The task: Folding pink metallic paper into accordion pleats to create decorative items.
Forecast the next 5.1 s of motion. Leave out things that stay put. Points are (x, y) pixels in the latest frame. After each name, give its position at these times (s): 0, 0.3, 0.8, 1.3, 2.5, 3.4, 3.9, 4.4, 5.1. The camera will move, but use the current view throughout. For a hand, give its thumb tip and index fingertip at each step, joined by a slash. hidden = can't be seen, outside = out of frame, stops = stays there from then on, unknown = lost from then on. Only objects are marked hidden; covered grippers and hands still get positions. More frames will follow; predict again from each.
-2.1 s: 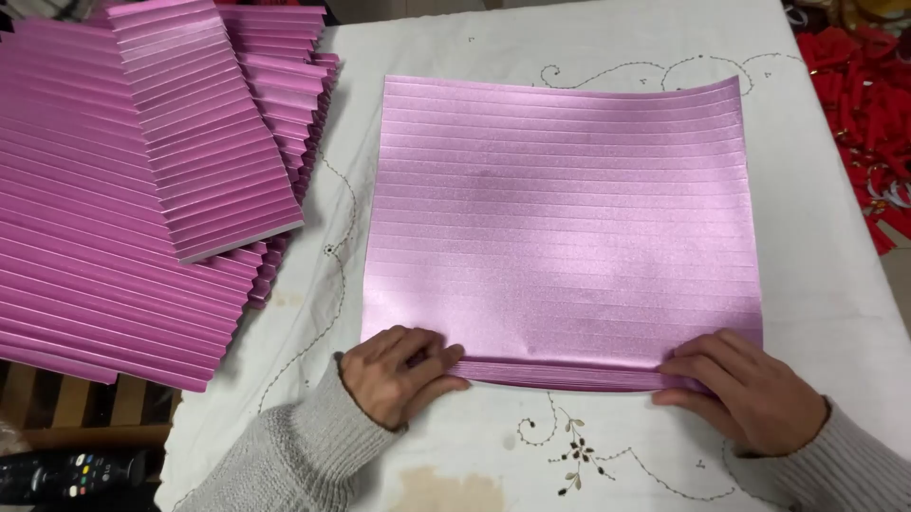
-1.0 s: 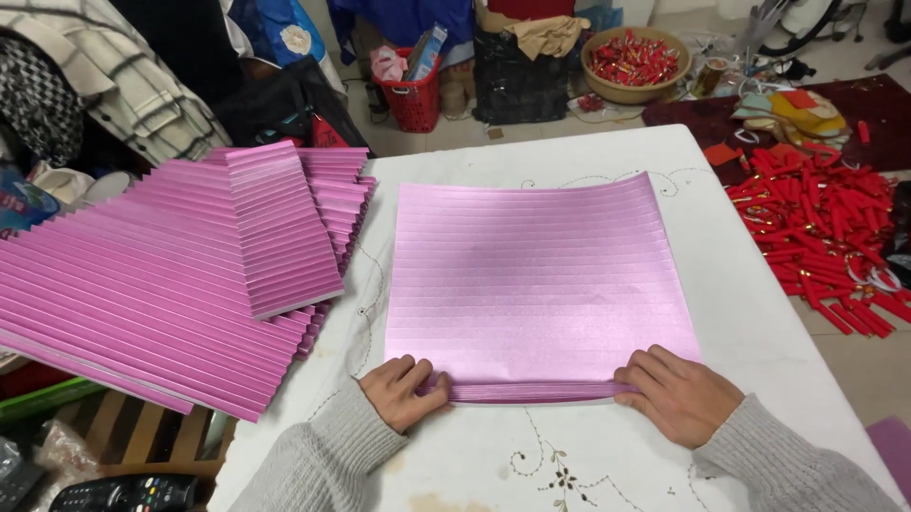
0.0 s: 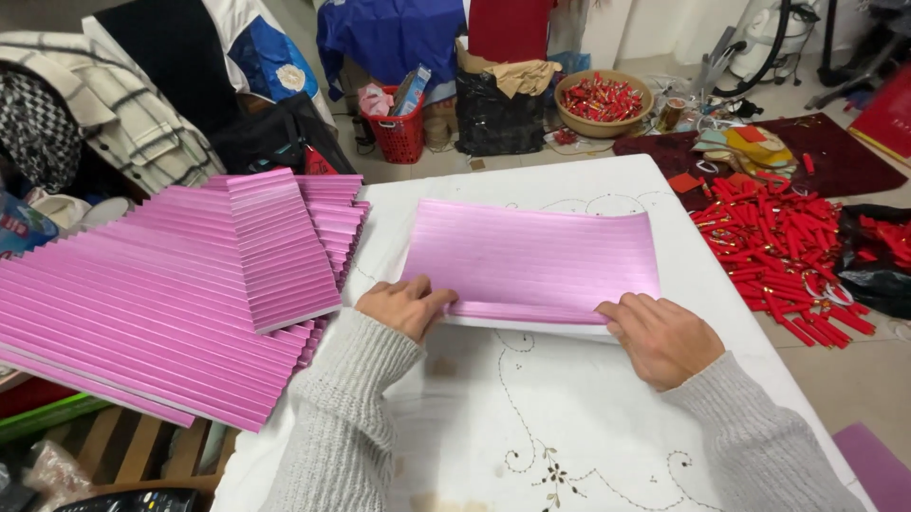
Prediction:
pink metallic paper sheet with white back: (534, 270) (551, 281) (559, 305) (560, 309) (526, 325) (519, 311) (519, 318) (512, 303) (519, 313)
left hand: (439, 314)/(444, 304) (470, 308)/(470, 288) (505, 361)/(442, 320) (505, 362)/(451, 330) (583, 400)/(528, 375) (576, 380)/(569, 341) (586, 396)/(549, 359) (585, 373)/(546, 358) (599, 398)/(597, 345)
right hand: (607, 328)/(602, 313) (649, 312)/(641, 310) (628, 364)/(676, 343) (637, 375)/(693, 365) (603, 408)/(649, 383) (615, 403)/(600, 344) (632, 409)/(627, 370) (621, 390)/(633, 371) (644, 417)/(611, 348)

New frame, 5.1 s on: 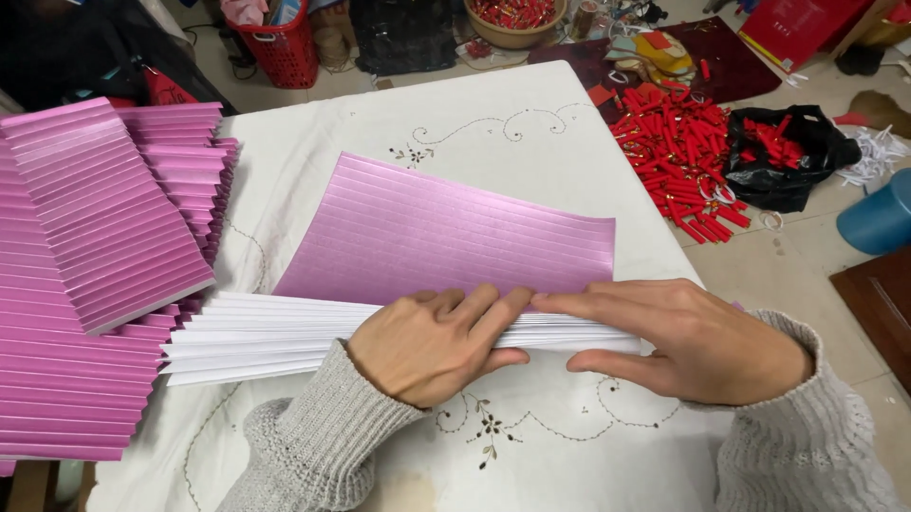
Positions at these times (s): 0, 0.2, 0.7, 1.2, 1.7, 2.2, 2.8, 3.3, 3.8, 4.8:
pink metallic paper sheet with white back: (427, 270) (427, 271) (437, 270) (447, 271) (430, 274) (423, 277) (404, 281) (380, 282) (371, 287) (351, 298)
left hand: (527, 357)/(520, 294) (524, 353)/(524, 290) (480, 328)/(557, 304) (555, 356)/(545, 294) (537, 362)/(532, 291) (536, 362)/(533, 286) (540, 364)/(531, 301) (535, 356)/(525, 291) (553, 360)/(508, 292) (467, 319)/(510, 311)
right hand: (576, 372)/(537, 300) (577, 369)/(541, 288) (576, 366)/(553, 292) (581, 375)/(568, 291) (606, 379)/(600, 292) (605, 346)/(600, 291) (627, 331)/(607, 290) (605, 383)/(600, 266) (581, 353)/(595, 290) (574, 356)/(593, 335)

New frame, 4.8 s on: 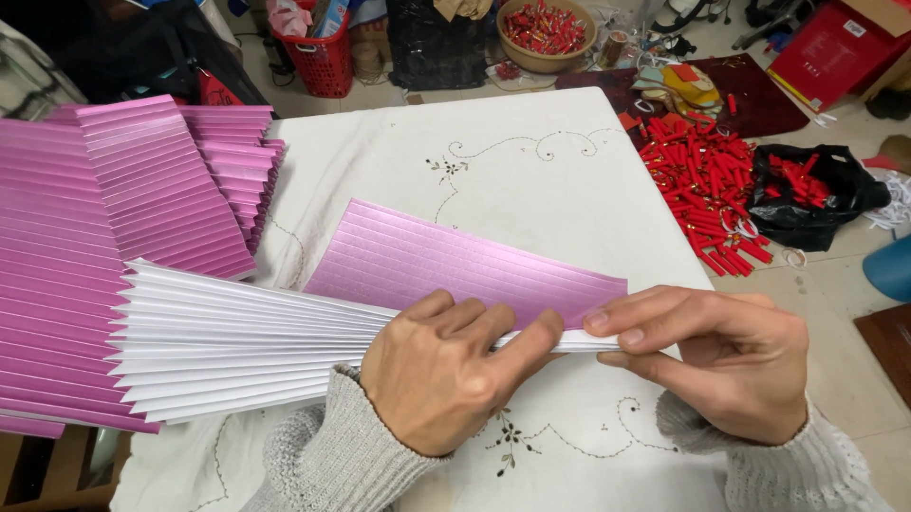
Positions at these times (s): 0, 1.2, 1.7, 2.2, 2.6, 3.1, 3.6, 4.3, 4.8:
pink metallic paper sheet with white back: (399, 296) (396, 299) (390, 312) (392, 314) (397, 305) (399, 302) (402, 318) (395, 319) (392, 323)
left hand: (506, 324)/(548, 320) (573, 347)/(519, 308) (553, 338)/(518, 323) (551, 339)/(518, 337) (497, 301)/(561, 291) (564, 316)/(562, 292) (556, 332)/(574, 326) (615, 359)/(584, 287) (549, 322)/(557, 320)
right hand: (608, 368)/(629, 349) (644, 342)/(640, 314) (611, 349)/(603, 303) (583, 328)/(581, 321) (606, 329)/(612, 292) (622, 320)/(627, 296) (629, 362)/(623, 323) (641, 342)/(632, 329) (602, 338)/(586, 314)

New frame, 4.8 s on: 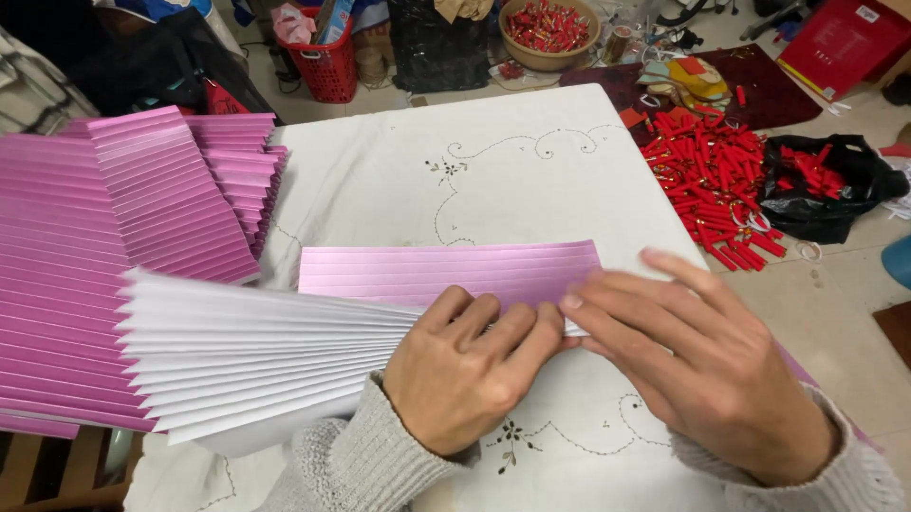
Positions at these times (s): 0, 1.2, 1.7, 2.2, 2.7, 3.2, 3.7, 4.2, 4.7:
pink metallic paper sheet with white back: (384, 321) (416, 286) (479, 273) (499, 270) (443, 244) (465, 250) (436, 253) (460, 239) (484, 220)
left hand: (537, 318)/(546, 315) (517, 316)/(536, 316) (550, 328)/(508, 309) (554, 327)/(523, 292) (456, 266)/(408, 248) (464, 299)/(428, 243) (429, 280)/(402, 291) (445, 271)/(424, 253) (475, 257)/(458, 244)
right hand: (591, 332)/(574, 308) (573, 324)/(569, 314) (608, 302)/(590, 276) (560, 319)/(565, 297) (477, 266)/(458, 212) (483, 275)/(491, 255) (448, 299)/(457, 263) (486, 263)/(488, 247) (493, 253)/(482, 241)

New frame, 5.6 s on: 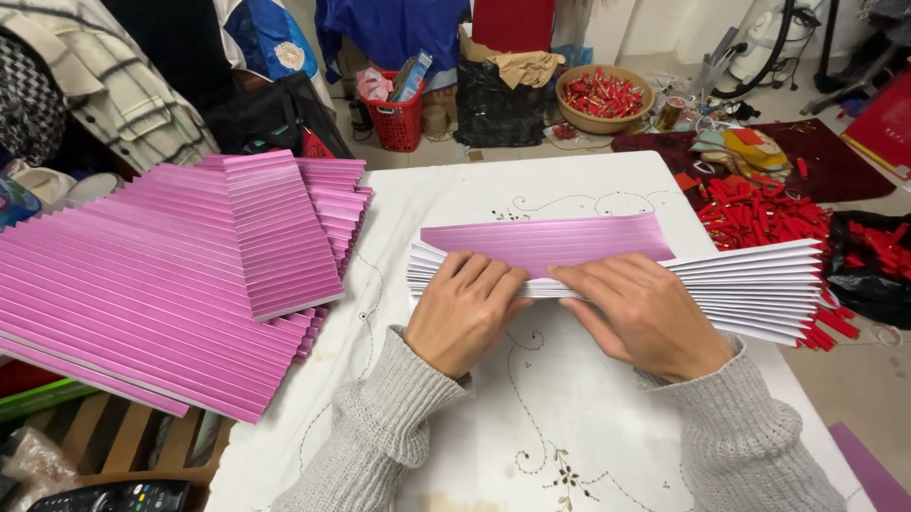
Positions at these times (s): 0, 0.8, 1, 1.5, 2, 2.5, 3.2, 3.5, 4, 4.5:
pink metallic paper sheet with white back: (576, 262) (592, 264) (585, 262) (590, 261) (610, 258) (610, 257) (629, 262) (657, 262) (610, 115) (522, 234)
left hand: (529, 296)/(522, 274) (528, 311)/(518, 280) (512, 303)/(499, 292) (501, 301)/(497, 294) (517, 298)/(510, 282) (508, 303)/(508, 277) (521, 338)/(504, 300) (536, 321)/(520, 303) (535, 294)/(553, 302) (579, 338)/(586, 346)
right hand: (563, 298)/(553, 274) (558, 305)/(558, 296) (543, 304)/(543, 291) (547, 304)/(539, 294) (562, 299)/(550, 290) (566, 299)/(557, 292) (592, 318)/(568, 298) (573, 315)/(545, 308) (554, 311)/(588, 321) (635, 349)/(629, 380)

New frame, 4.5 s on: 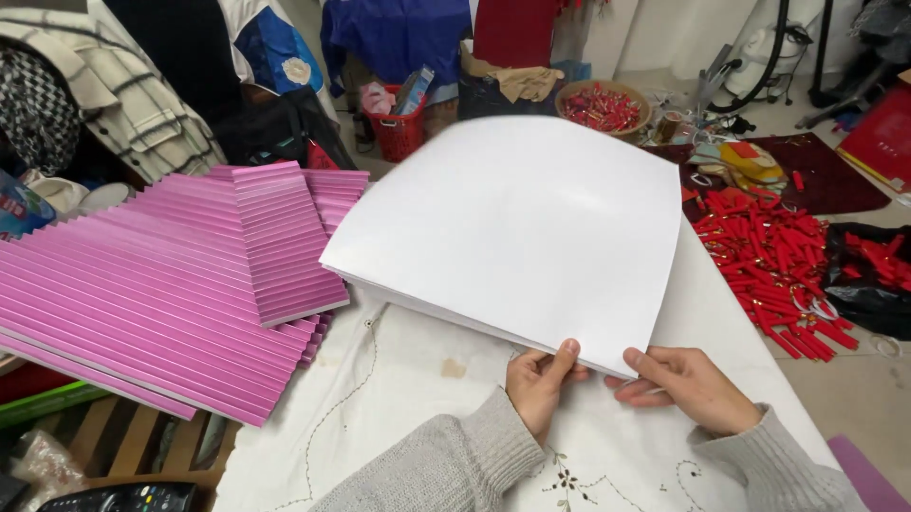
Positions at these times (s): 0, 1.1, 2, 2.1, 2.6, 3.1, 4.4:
pink metallic paper sheet with white back: (520, 242) (520, 278) (539, 285) (535, 281) (546, 276) (541, 281) (514, 279)
left hand: (574, 342)/(581, 351) (666, 325)/(648, 290) (427, 280)/(398, 256) (430, 280)/(400, 256) (426, 289)/(407, 259) (427, 291)/(408, 263) (635, 309)/(612, 256)
right hand: (628, 353)/(624, 383) (631, 382)/(624, 380) (632, 384)/(633, 397) (633, 379)/(638, 397) (401, 270)/(433, 276) (413, 285)/(425, 255) (559, 382)/(578, 322)

